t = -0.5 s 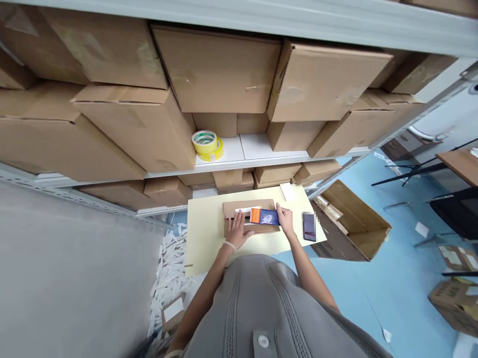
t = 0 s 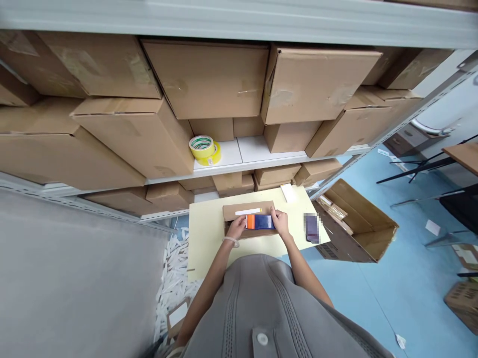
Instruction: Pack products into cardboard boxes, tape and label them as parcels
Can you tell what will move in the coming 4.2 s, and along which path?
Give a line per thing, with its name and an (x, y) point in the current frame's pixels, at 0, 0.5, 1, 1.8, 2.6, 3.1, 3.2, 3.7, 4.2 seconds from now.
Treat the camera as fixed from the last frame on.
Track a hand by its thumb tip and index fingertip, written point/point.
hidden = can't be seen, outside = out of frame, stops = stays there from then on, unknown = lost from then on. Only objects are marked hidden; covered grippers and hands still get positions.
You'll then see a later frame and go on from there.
orange and blue tape dispenser: (261, 222) (262, 223) (273, 223) (286, 228) (277, 223) (269, 233) (271, 240) (261, 252) (260, 249)
left hand: (249, 218)/(249, 217) (249, 217)/(249, 219) (255, 217)/(258, 214) (269, 227)/(272, 219) (250, 218)/(241, 214) (247, 227)/(247, 227) (248, 234)/(248, 240) (256, 234)/(251, 242) (236, 233)/(230, 242)
right hand: (271, 208)/(276, 221) (273, 210)/(278, 223) (292, 208)/(286, 223) (304, 207)/(296, 226) (303, 205)/(296, 223) (286, 212)/(289, 232) (284, 217)/(288, 237) (266, 233)/(261, 254) (266, 231)/(282, 243)

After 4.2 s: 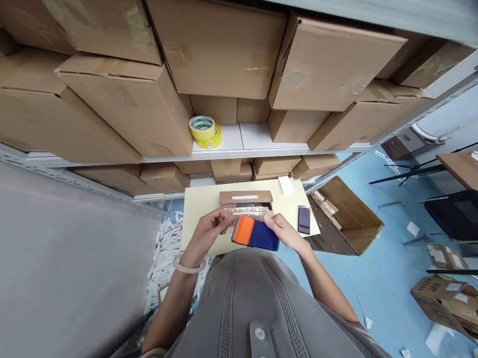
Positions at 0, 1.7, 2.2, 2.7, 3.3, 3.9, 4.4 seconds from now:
orange and blue tape dispenser: (255, 234) (283, 193) (275, 192) (311, 190) (293, 203) (282, 201) (282, 225)
right hand: (263, 217)/(277, 229) (274, 185)/(288, 197) (269, 184)/(280, 198) (304, 187)/(320, 193) (285, 202)/(296, 200) (274, 201)/(281, 196) (273, 216)/(280, 220)

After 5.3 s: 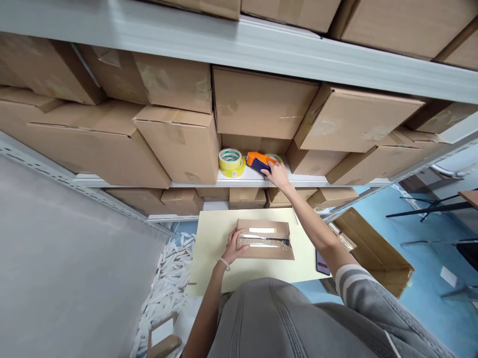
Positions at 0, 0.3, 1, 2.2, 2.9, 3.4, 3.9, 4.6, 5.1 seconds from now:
small cardboard box: (264, 240) (264, 240) (261, 238) (261, 231) (259, 240) (260, 238) (257, 231) (260, 246) (261, 250)
left hand: (247, 247)/(243, 231) (247, 246)/(242, 231) (244, 232)/(241, 225) (229, 226)/(231, 221) (237, 239)/(235, 238) (237, 235)/(233, 232) (229, 226)/(229, 223) (223, 245)/(228, 247) (236, 248)/(235, 251)
right hand: (262, 169)/(267, 165) (264, 170)/(271, 164) (291, 236)/(285, 235) (295, 231)/(285, 233) (288, 243)/(284, 244) (288, 240)/(284, 239) (286, 234)/(282, 226) (292, 262)/(286, 248) (292, 268)/(285, 252)

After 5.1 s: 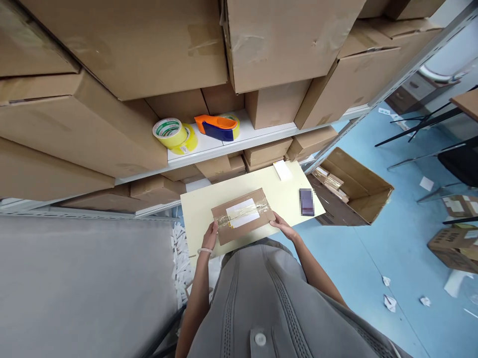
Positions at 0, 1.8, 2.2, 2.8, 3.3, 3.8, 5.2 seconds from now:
small cardboard box: (243, 215) (238, 202) stops
folded strip of white labels: (282, 170) (286, 169) (293, 176) (287, 187) (291, 191) (300, 192) (295, 198)
white adhesive label: hidden hidden hidden hidden hidden (289, 236) (249, 221)
left hand: (216, 221)/(219, 222) (215, 207)/(214, 213) (215, 207)/(215, 213) (216, 207)/(216, 213) (257, 204)/(260, 206) (291, 212)/(289, 217) (230, 218)/(236, 217)
right hand: (271, 223)/(266, 210) (287, 177)/(286, 174) (295, 190)/(294, 196) (279, 213)/(276, 216) (278, 222)/(277, 224) (290, 220)/(284, 221) (258, 220)/(255, 221)

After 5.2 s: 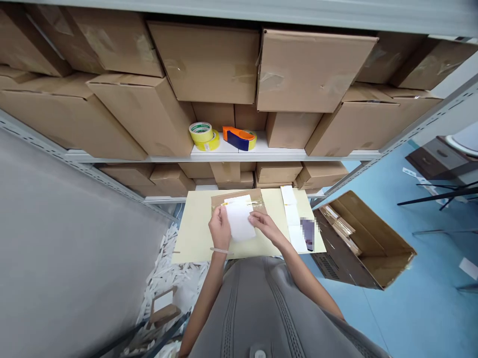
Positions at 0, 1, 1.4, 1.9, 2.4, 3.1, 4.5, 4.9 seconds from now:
white adhesive label: (240, 218) (247, 212) (245, 210) (246, 210) (244, 209) (180, 210) (164, 274) outside
translucent label backing paper: hidden hidden hidden hidden hidden (263, 207) (289, 217) (130, 320)
left hand: (224, 208)/(229, 211) (248, 213)/(254, 202) (243, 211)/(250, 201) (244, 210)/(251, 200) (243, 206)/(248, 209) (156, 220)/(165, 224) (133, 290)/(146, 277) outside
right hand: (249, 218)/(245, 221) (253, 210)/(248, 211) (248, 207)/(243, 209) (249, 206)/(244, 210) (250, 209)/(244, 213) (271, 203)/(267, 207) (293, 227)/(287, 228) outside/(111, 340)

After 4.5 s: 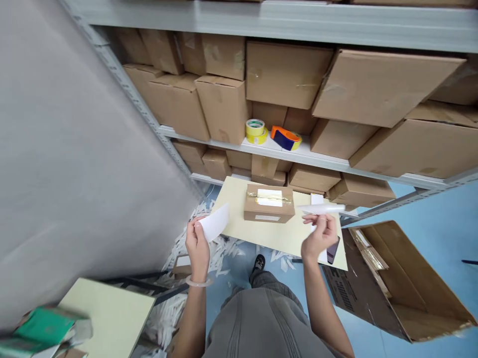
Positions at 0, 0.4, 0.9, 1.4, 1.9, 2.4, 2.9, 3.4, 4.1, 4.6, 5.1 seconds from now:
white adhesive label: (214, 222) (142, 314) (170, 275) (239, 217) (267, 203) (267, 204) (268, 198) stops
translucent label backing paper: (321, 209) (189, 243) hidden hidden hidden hidden hidden hidden hidden hidden hidden
left hand: (198, 223)/(203, 220) (101, 336)/(110, 323) (161, 278)/(167, 267) (226, 221)/(229, 214) (252, 201)/(251, 204) (257, 199)/(254, 205) (260, 195)/(256, 199) (260, 194)/(256, 197) (260, 195)/(257, 193) (263, 200)/(269, 191) (263, 198)/(268, 189)
right hand: (323, 218)/(317, 218) (182, 268)/(176, 251) (163, 288)/(165, 282) (237, 221)/(241, 223) (274, 198)/(274, 199) (275, 201)/(277, 204) (273, 195)/(277, 196) (275, 195)/(278, 196) (275, 195)/(281, 195) (266, 203)/(266, 192) (266, 195)/(269, 186)

